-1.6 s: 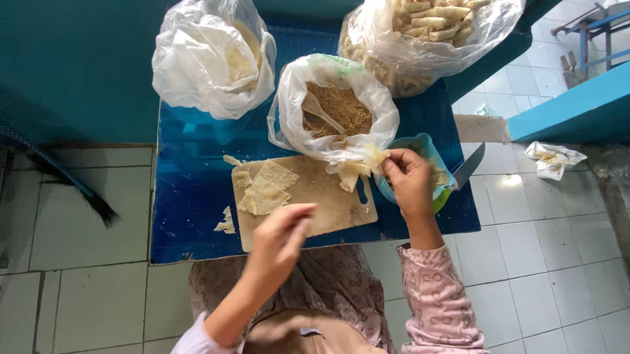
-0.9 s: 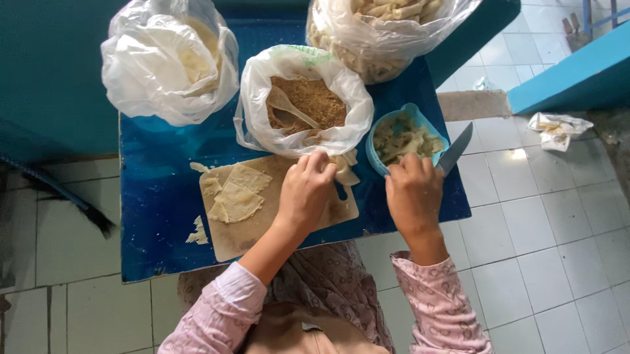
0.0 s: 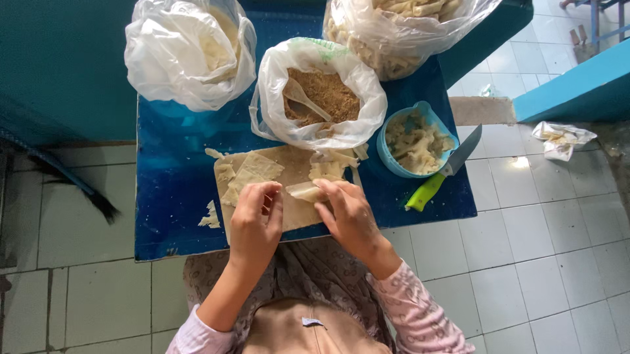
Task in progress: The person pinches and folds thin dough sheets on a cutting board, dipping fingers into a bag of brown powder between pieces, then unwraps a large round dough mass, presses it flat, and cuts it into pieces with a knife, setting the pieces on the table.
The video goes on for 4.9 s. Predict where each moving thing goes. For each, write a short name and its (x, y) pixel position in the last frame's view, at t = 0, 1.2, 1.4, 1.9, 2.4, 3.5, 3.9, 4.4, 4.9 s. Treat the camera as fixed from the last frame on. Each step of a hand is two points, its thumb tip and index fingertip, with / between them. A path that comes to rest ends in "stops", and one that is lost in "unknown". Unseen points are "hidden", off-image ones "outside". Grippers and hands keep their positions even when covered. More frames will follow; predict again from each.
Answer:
thin pale dough wrapper: (303, 192) (320, 202) (294, 209) (297, 210) (292, 192) (322, 202) stops
ragged dough scrap: (326, 170) (326, 170) (326, 170) (326, 170) (326, 170) (344, 166) (353, 167) (408, 162) hidden
left hand: (280, 198)/(277, 188) (287, 209)/(286, 188) (283, 202)/(294, 197) (291, 211)/(296, 196) (286, 204)/(282, 191) (340, 167)/(339, 166) (345, 177)/(345, 166) (334, 160)/(335, 156) (309, 218)/(311, 207)
right hand: (319, 207)/(319, 182) (329, 198)/(356, 164) (293, 246)/(291, 208) (320, 204)/(339, 165) (334, 190)/(354, 153) (367, 173)/(397, 132) (367, 164)/(388, 127) (425, 162)/(455, 134) (319, 213)/(336, 167)

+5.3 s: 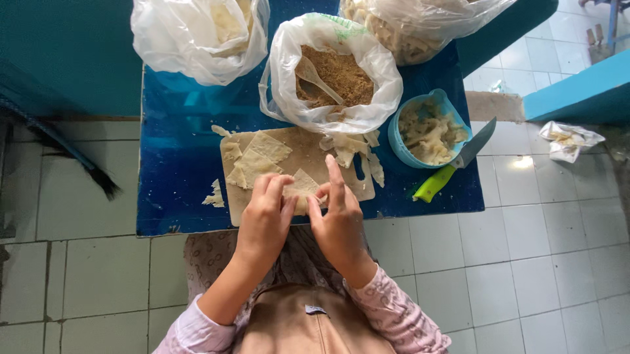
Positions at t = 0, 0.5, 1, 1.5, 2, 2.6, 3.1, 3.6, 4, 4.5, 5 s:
translucent plastic spoon: (317, 80) (317, 80) (317, 80) (317, 80) (317, 80) (312, 76) (330, 76) (320, 86) (335, 101) (319, 194) (314, 195)
thin pale dough wrapper: (302, 190) (315, 195) (303, 190) (296, 195) (312, 205) (303, 188) (288, 177) (291, 178) (285, 177) (284, 183) (279, 180)
left hand: (294, 198)/(291, 184) (289, 202)/(285, 195) (290, 206)/(287, 196) (291, 197)/(279, 179) (287, 185)/(283, 179) (289, 194)/(281, 192) (287, 193)/(281, 192) (288, 193)/(281, 194) (287, 195)/(279, 194) (285, 194)/(278, 193) (288, 189)/(281, 189)
right hand: (309, 198)/(331, 157) (426, 176)/(433, 162) (341, 192)/(315, 168) (332, 187)/(307, 159) (404, 190)/(405, 165) (322, 87)/(326, 83) (335, 78)/(339, 78) (328, 86)/(330, 86) (350, 112)/(350, 109) (343, 214)/(339, 203) (341, 235)/(331, 212)

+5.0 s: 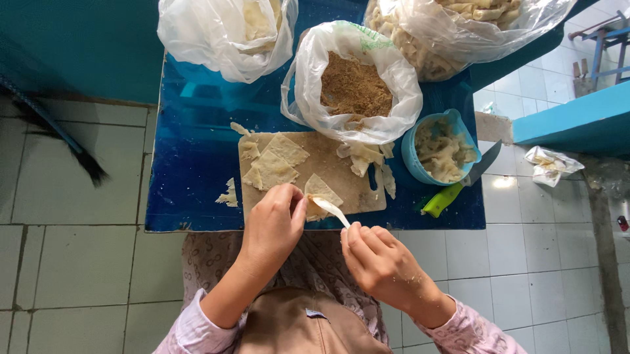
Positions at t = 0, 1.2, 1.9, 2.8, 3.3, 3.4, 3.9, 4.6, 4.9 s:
translucent plastic spoon: (331, 207) (345, 76) stops
thin pale dough wrapper: (320, 197) (316, 199) (316, 199) (314, 195) (313, 194) (313, 194) (313, 194) (313, 193) (314, 209)
left hand: (304, 199)/(297, 198) (310, 205)/(306, 201) (304, 229)/(310, 202) (308, 200)/(302, 194) (296, 214)/(301, 195) (297, 216)/(302, 193) (302, 207)/(306, 182) (294, 210)/(299, 187) (296, 225)/(302, 204)
right hand: (357, 250)/(349, 227) (325, 201)/(329, 191) (324, 213)/(324, 205) (325, 203)/(326, 199) (327, 206)/(322, 195) (326, 210)/(322, 191) (328, 214)/(321, 190) (321, 200)/(321, 186) (324, 218)/(326, 212)

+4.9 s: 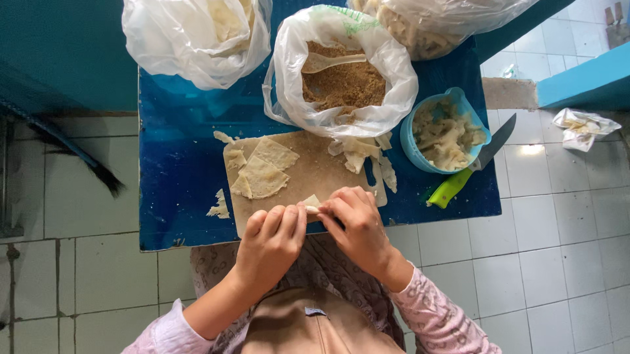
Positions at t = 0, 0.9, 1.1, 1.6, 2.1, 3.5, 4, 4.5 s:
thin pale dough wrapper: (311, 207) (313, 209) (312, 209) (300, 196) hidden hidden hidden hidden
torn pale dough sheet: hidden hidden hidden hidden hidden (372, 160) (363, 166) (385, 146)
left hand: (294, 226)/(298, 204) (290, 227)/(295, 207) (290, 225)/(295, 201) (270, 200)/(282, 166) (202, 188)/(182, 162) (361, 173)/(349, 137) (347, 171)/(350, 168) (316, 171)/(317, 154)
right hand: (322, 217)/(323, 210) (322, 220)/(325, 215) (326, 219)/(322, 209) (309, 213)/(305, 192) (353, 148)/(355, 138) (388, 149)/(377, 153) (387, 153)/(381, 152) (393, 167)/(388, 151)

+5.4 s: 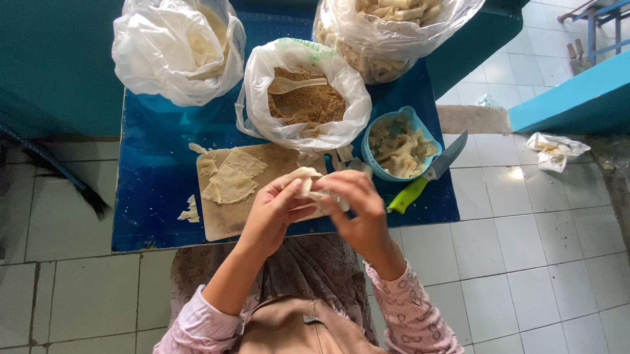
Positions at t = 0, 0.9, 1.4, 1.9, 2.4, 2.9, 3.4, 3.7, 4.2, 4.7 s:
thin square dough wrapper: (229, 185) (228, 182) (229, 181) (253, 203) (274, 197) (272, 195) (272, 195) (275, 196) (273, 198) (270, 194)
torn pale dough sheet: (303, 183) (334, 170) (334, 170) (334, 170) hidden hidden hidden hidden hidden hidden
small dough patch: hidden hidden hidden (322, 187) (322, 190) (321, 185) (296, 212) (275, 212) hidden hidden
left hand: (296, 181)/(310, 175) (211, 188)/(204, 184) (219, 182)/(213, 179) (237, 209)/(232, 199) (256, 200)/(256, 188) (258, 202)/(257, 192) (284, 213)/(290, 204) (268, 215)/(264, 202) (261, 208)/(256, 210) (262, 204)/(238, 191)
right hand: (327, 193)/(326, 180) (251, 197)/(246, 189) (246, 188)/(244, 184) (274, 197)/(275, 187) (329, 188)/(328, 183) (317, 188)/(322, 188) (313, 206)/(311, 191) (286, 208)/(290, 207) (356, 185)/(360, 176) (365, 188)/(358, 160)

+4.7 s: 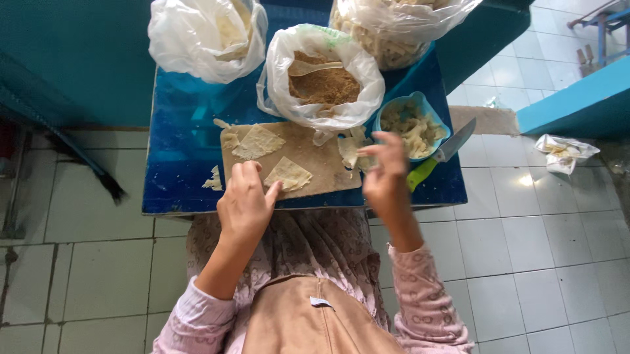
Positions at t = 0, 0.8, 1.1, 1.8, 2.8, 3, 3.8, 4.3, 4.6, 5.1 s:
translucent plastic spoon: (311, 67) (311, 67) (311, 67) (314, 75) (325, 109) (311, 162) (322, 105) (321, 91) (327, 121) (294, 173)
left hand: (280, 184)/(258, 170) (283, 178)/(264, 171) (281, 183)/(266, 178) (281, 191)/(270, 189) (270, 184)/(270, 183) (271, 186)/(272, 182) (271, 188)/(273, 182) stops
right hand: (378, 172)/(372, 144) (316, 171)/(287, 149) (316, 159)/(299, 139) (329, 85)/(332, 80) (356, 112)/(352, 109) (342, 163)/(337, 161) (352, 121)/(351, 117) (343, 93)/(341, 92) (360, 128)/(357, 127) (326, 204)/(317, 193)

